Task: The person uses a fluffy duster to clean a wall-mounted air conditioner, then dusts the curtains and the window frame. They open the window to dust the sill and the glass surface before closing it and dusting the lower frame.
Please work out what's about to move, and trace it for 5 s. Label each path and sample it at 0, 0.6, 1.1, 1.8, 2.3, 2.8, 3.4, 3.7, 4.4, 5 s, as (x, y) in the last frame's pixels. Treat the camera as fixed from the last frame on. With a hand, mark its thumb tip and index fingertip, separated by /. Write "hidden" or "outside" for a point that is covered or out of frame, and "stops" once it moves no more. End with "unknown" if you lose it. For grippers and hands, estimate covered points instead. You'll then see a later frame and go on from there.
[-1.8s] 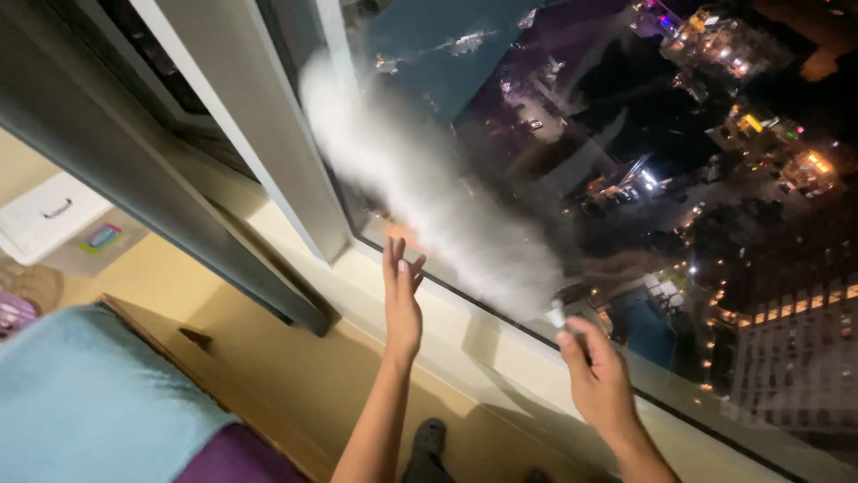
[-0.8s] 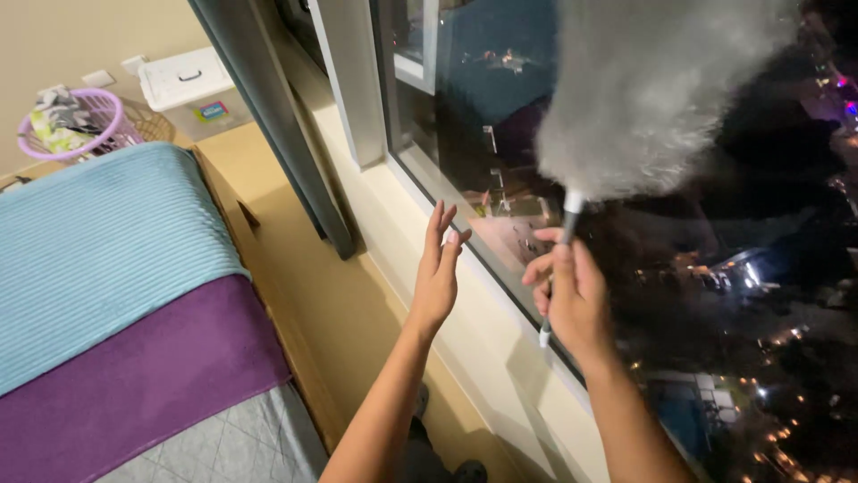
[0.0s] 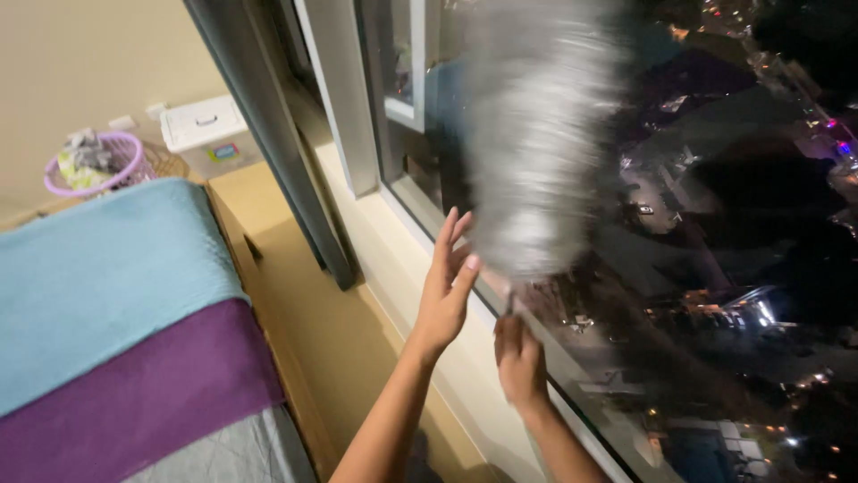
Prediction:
fluffy gray duster: (534, 161) (502, 161) (632, 179) (623, 196) (743, 329) (719, 403) (590, 215) (521, 204) (503, 162) (412, 143)
left hand: (473, 255)/(450, 213) (527, 252)/(508, 198) (518, 265)/(493, 212) (509, 265)/(462, 205) (507, 286)/(483, 235) (524, 292)/(512, 242) (504, 285)/(490, 241) (479, 266)/(466, 232) (455, 268)/(437, 231) (398, 222)/(385, 202)
right hand: (510, 321)/(498, 333) (531, 361)/(515, 368) (553, 355)/(540, 368) (573, 351)/(559, 363) (587, 367)/(568, 367) (546, 376)/(534, 387) (528, 360)/(522, 374) (526, 350)/(518, 368) (506, 292)/(498, 318) (467, 236)/(464, 254)

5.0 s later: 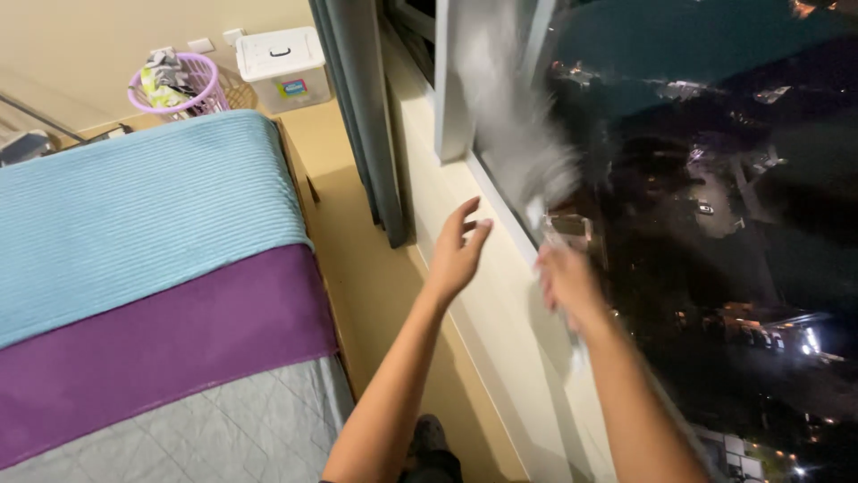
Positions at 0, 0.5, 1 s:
fluffy gray duster: (516, 141) (434, 292) (457, 203)
left hand: (488, 224)/(476, 199) (441, 196)/(432, 184) (444, 88)/(440, 71)
right hand: (551, 251)/(543, 268) (484, 335)/(483, 349) (478, 255)/(480, 268)

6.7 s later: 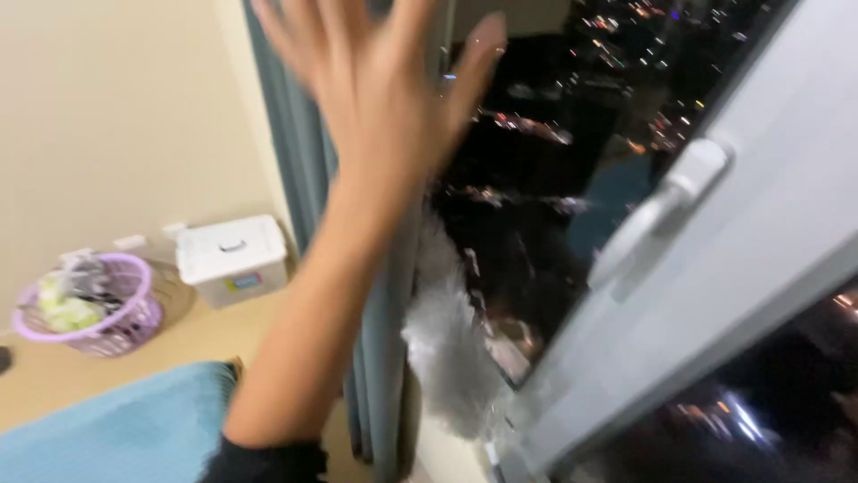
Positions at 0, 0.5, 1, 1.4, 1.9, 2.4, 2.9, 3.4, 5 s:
fluffy gray duster: hidden hidden hidden (743, 181) (579, 205) (714, 177) (756, 171) (577, 220) hidden
gray-blue curtain: (369, 295) (353, 151) (345, 75) (361, 107) (358, 118) (328, 228) stops

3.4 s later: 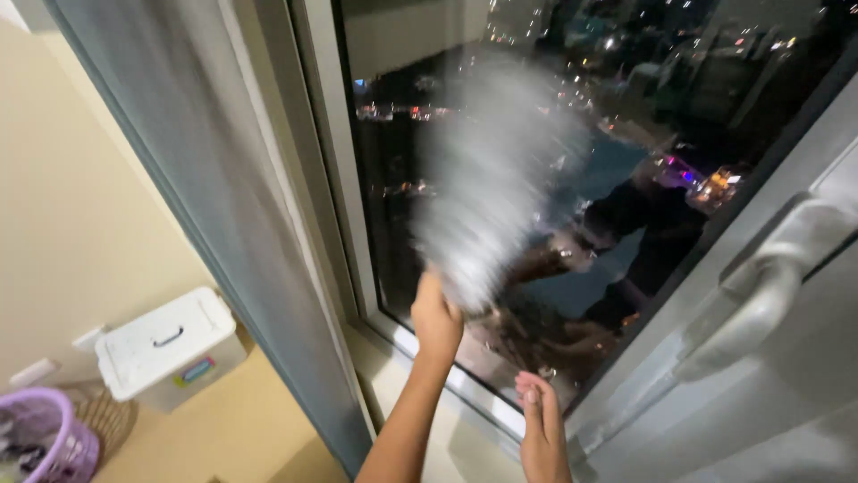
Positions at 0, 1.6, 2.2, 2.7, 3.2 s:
fluffy gray duster: (483, 208) hidden (429, 394) (366, 362) (353, 223)
left hand: (458, 305)/(460, 274) (456, 414)/(453, 388) (439, 446)/(429, 432) (397, 425)/(371, 404) (356, 370)/(331, 347)

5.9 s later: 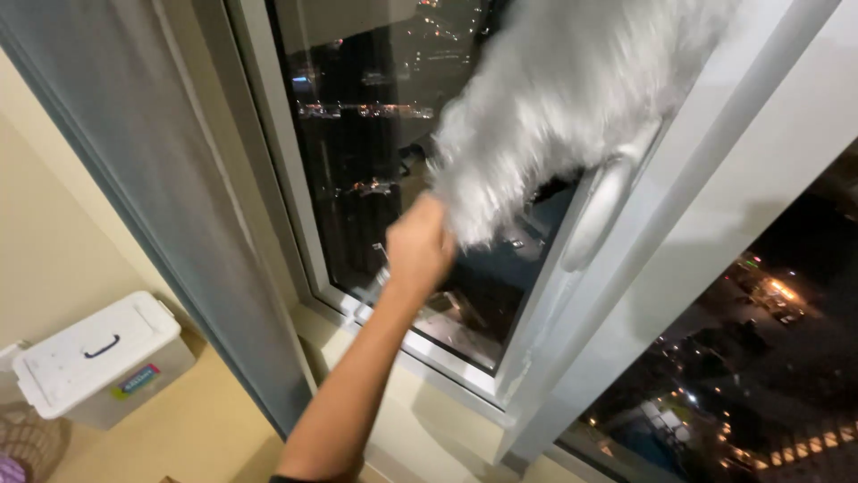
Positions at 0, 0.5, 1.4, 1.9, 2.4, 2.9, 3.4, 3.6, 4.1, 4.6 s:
fluffy gray duster: (550, 114) (485, 265) (367, 400) (385, 333) (408, 297) (376, 206) (407, 385) (401, 392) (405, 305) (514, 230)
left hand: (446, 232)/(449, 216) (435, 333)/(430, 310) (324, 456)/(329, 430) (389, 350)/(391, 347) (380, 343)/(364, 333) (364, 312)/(344, 296) (372, 401)/(356, 392) (390, 412)/(376, 401) (429, 354)/(432, 328) (488, 339)/(456, 297)

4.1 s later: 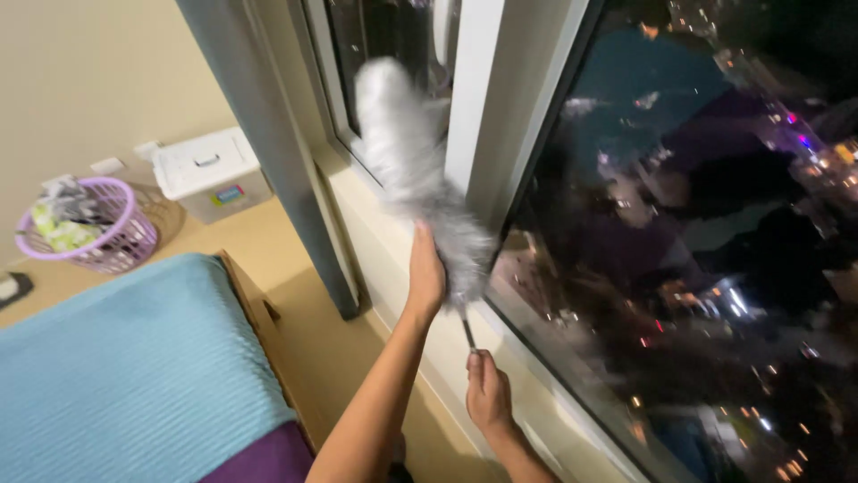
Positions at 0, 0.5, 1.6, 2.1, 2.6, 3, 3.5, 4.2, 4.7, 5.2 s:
fluffy gray duster: (429, 195) (549, 145) (440, 320) (488, 370) (508, 341) (473, 267) (430, 303) (504, 321) (548, 379) (572, 442)
left hand: (424, 227)/(438, 212) (457, 206)/(448, 169) (383, 287)/(396, 292) (399, 279)/(404, 270) (399, 270)/(409, 263) (449, 308)/(437, 293) (429, 353)/(435, 354) (482, 299)/(487, 296) (525, 340)/(547, 294) (523, 318)/(549, 309)
right hand: (475, 357)/(472, 361) (484, 303)/(479, 315) (525, 420)/(530, 436) (596, 482)/outside (594, 478)/(598, 478) (473, 429)/(471, 444) (446, 434)/(446, 432) (500, 446)/(498, 442) (447, 405)/(448, 401) (457, 375)/(460, 374)

